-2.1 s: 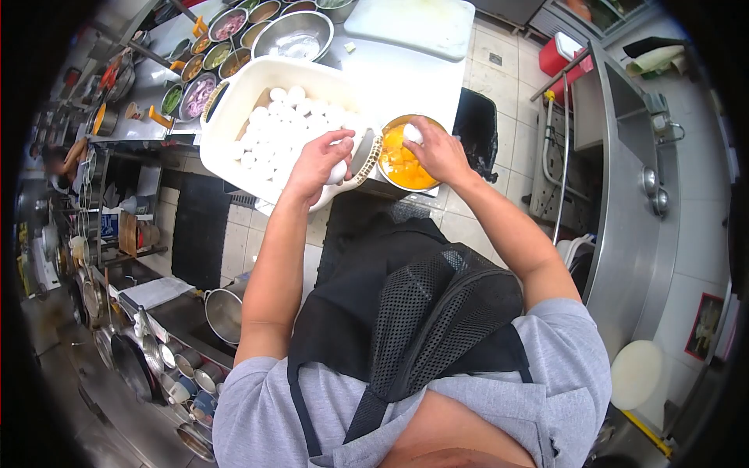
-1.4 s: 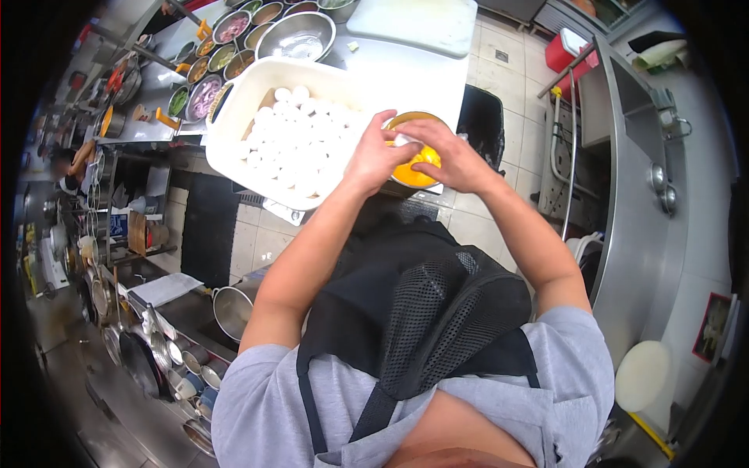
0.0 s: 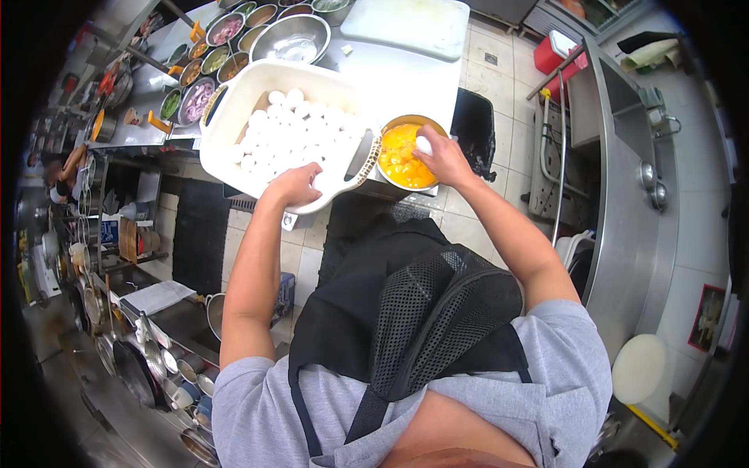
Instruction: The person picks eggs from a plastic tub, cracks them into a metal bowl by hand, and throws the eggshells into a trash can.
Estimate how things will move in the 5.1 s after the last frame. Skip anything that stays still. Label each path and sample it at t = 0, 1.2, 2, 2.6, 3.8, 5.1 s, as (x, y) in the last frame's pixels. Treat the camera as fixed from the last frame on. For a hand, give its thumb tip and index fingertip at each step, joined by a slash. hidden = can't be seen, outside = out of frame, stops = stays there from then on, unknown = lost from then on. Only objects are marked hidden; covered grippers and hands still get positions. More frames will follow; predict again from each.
white egg: (320, 181) (420, 127) (454, 130) (412, 140) hidden hidden
white egg: hidden hidden (327, 169) (298, 180) (465, 136) (454, 108)
left hand: (316, 194)/(317, 173) (417, 128)/(397, 107) (345, 145)/(335, 131) (309, 157)/(303, 147) (340, 124)/(324, 116) (333, 165)/(337, 145)
right hand: (413, 152)/(421, 132) (436, 122)/(415, 113) (446, 136)/(454, 112) (404, 151)/(417, 135) (461, 143)/(467, 121) (438, 114)/(455, 97)

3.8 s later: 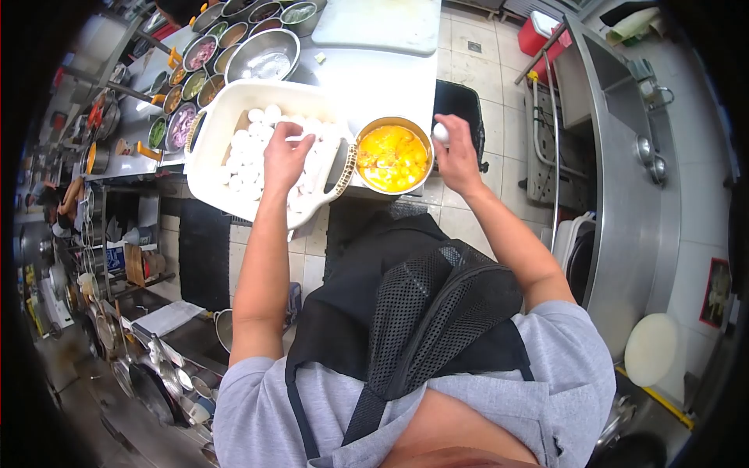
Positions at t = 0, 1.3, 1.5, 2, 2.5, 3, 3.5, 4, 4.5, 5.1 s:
white egg: (440, 133) (426, 106) (453, 105) hidden hidden hidden hidden hidden hidden hidden
white egg: hidden (313, 164) (309, 165) (402, 146) (443, 130) (412, 140) (391, 143) (401, 128) hidden hidden
white egg: hidden hidden hidden hidden (309, 186) (300, 194) (294, 204) (298, 189) (340, 131) (451, 133)
left hand: (313, 137)/(297, 131) (315, 177)/(317, 156) (312, 178)/(311, 158) (378, 145)/(362, 97) (325, 163)/(311, 135) (313, 169)/(299, 143) (306, 180)/(292, 157) (305, 173)/(298, 164) (355, 140)/(341, 108) (300, 161)/(282, 134)
right hand: (437, 141)/(440, 118) (410, 115)/(425, 94) (446, 109)/(459, 85) (409, 131)/(391, 135) (437, 141)/(440, 117) (403, 149)/(411, 131) (383, 150)/(392, 132) (391, 136)/(401, 117) (440, 112)/(438, 105) (442, 141)/(448, 121)

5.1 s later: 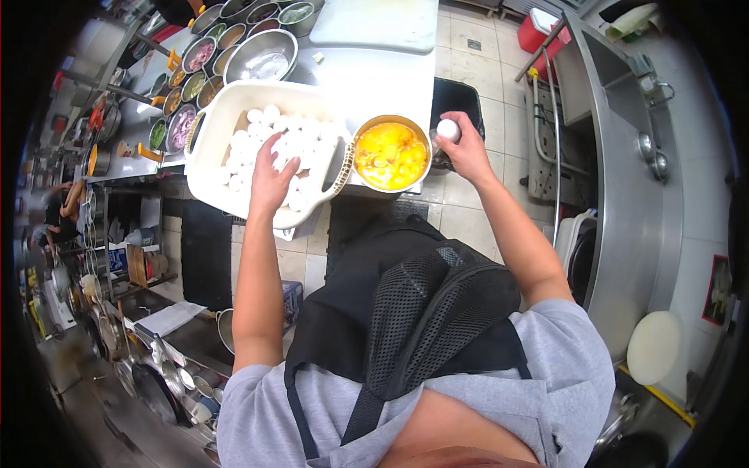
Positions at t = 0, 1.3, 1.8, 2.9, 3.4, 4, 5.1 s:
white egg: (448, 130) (379, 137) (410, 99) hidden hidden hidden hidden
white egg: hidden hidden hidden (445, 116) (407, 123) (382, 125) hidden
white egg: hidden hidden hidden (276, 178) (284, 192) (282, 191) (449, 144)
left hand: (298, 160)/(279, 134) (271, 171)/(254, 151) (281, 206)/(281, 177) (283, 149)/(274, 127) (291, 164)/(283, 144) (285, 164)/(279, 146) (395, 115)/(380, 92)
right hand: (439, 138)/(445, 118) (369, 150)/(380, 128) (401, 111)/(407, 90) (438, 128)/(445, 103) (398, 133)/(401, 112) (374, 136)/(385, 117) (454, 129)/(443, 133)

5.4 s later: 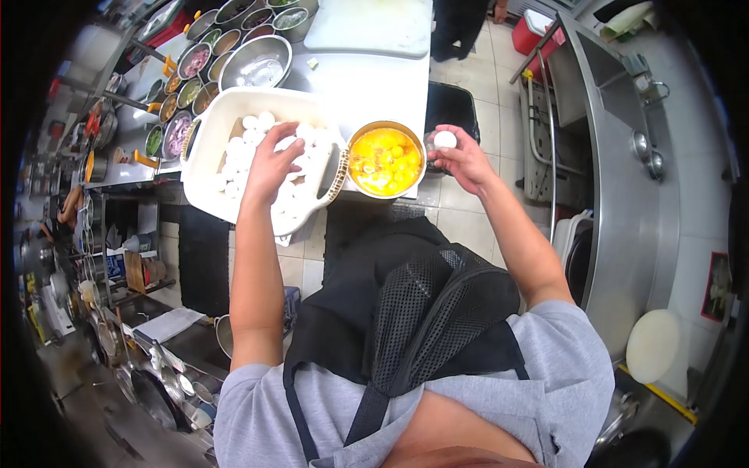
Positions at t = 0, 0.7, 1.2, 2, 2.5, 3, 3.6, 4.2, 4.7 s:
white egg: (445, 140) (420, 140) (388, 148) (398, 132) hidden hidden hidden hidden hidden
white egg: hidden hidden hidden (278, 160) (277, 137) (437, 127) (401, 139) (385, 145) (383, 129)
left hand: (304, 142)/(298, 125) (271, 174)/(267, 165) (260, 172)/(257, 164) (280, 175)/(271, 152) (281, 154)/(273, 126) (343, 172)/(336, 117) (286, 194)/(264, 153) (279, 200)/(256, 163) (285, 192)/(261, 155)
right hand: (442, 143)/(439, 129) (426, 151)/(419, 128) (382, 160)/(386, 137) (385, 140)/(398, 123) (414, 125)/(414, 112) (436, 126)/(432, 121) (392, 150)/(400, 130) (379, 155)/(387, 136) (376, 136)/(387, 122)

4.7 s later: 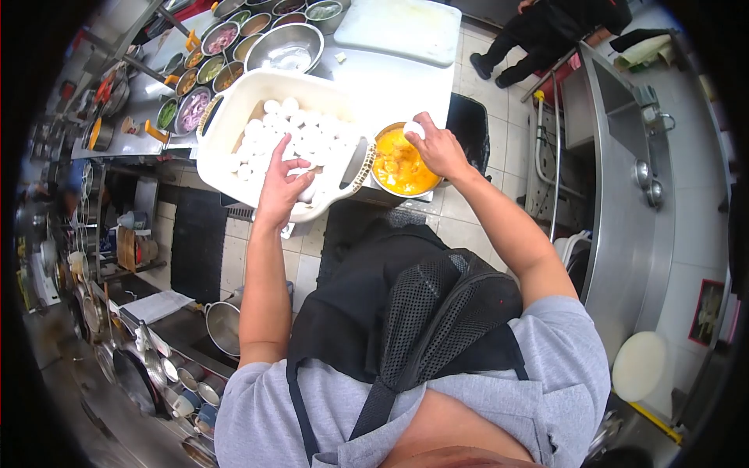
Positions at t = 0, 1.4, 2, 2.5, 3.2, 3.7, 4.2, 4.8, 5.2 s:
white egg: (305, 192) (451, 143) (416, 144) (411, 142) (472, 110) hidden hidden hidden hidden
white egg: hidden hidden hidden hidden hidden hidden (328, 139) (441, 134) (451, 145)
left hand: (311, 178)/(290, 138) (333, 122)/(316, 112) (292, 151)/(278, 145) (303, 150)/(288, 133) (328, 169)/(332, 147) (328, 162)/(341, 144) (325, 155)/(329, 135) (388, 159)/(378, 118) (335, 167)/(323, 139)
right hand: (407, 135)/(417, 123) (449, 155)/(447, 135) (406, 149)/(416, 131) (401, 150)/(410, 130) (462, 118)/(471, 93) (432, 134)/(429, 113) (408, 146)/(403, 126) (447, 126)/(438, 117) (452, 153)/(451, 129)

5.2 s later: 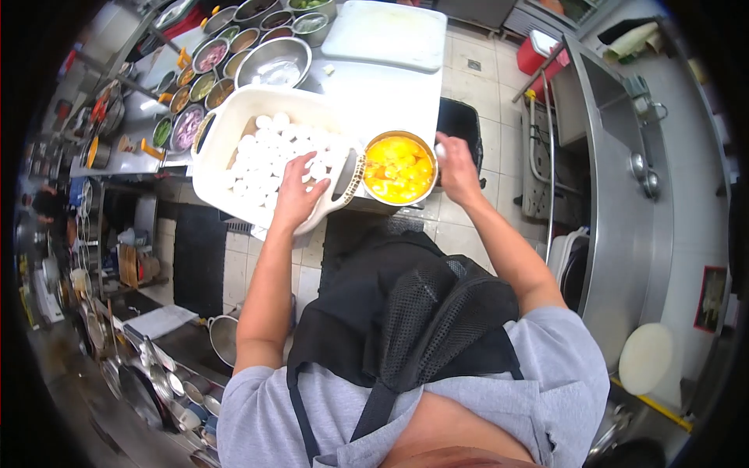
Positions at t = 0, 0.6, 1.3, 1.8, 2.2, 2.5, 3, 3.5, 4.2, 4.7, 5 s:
white egg: (440, 151) (395, 156) (459, 115) hidden hidden hidden hidden hidden hidden hidden hidden
white egg: hidden (300, 199) (286, 149) (438, 144) (453, 141) (427, 150) (403, 159) (426, 123) hidden hidden hidden
white egg: hidden hidden hidden hidden hidden hidden (313, 194) (318, 191) (292, 181) (290, 179) (283, 161)
left hand: (326, 180)/(313, 152) (298, 217)/(300, 192) (292, 160)/(290, 140) (404, 145)/(398, 107) (306, 162)/(295, 139) (279, 190)/(266, 172) (313, 204)/(314, 184) (310, 200)/(321, 182) (295, 190)/(292, 172) (294, 189)/(290, 171) (293, 168)/(285, 155)
right hand: (441, 159)/(438, 135) (391, 164)/(395, 148) (454, 118)/(466, 97) (445, 133)/(433, 131) (444, 152)/(447, 131) (417, 160)/(422, 141) (394, 169)/(401, 150) (413, 130)/(421, 113) (413, 179)/(409, 171) (410, 176)/(409, 171) (451, 124)/(454, 115)

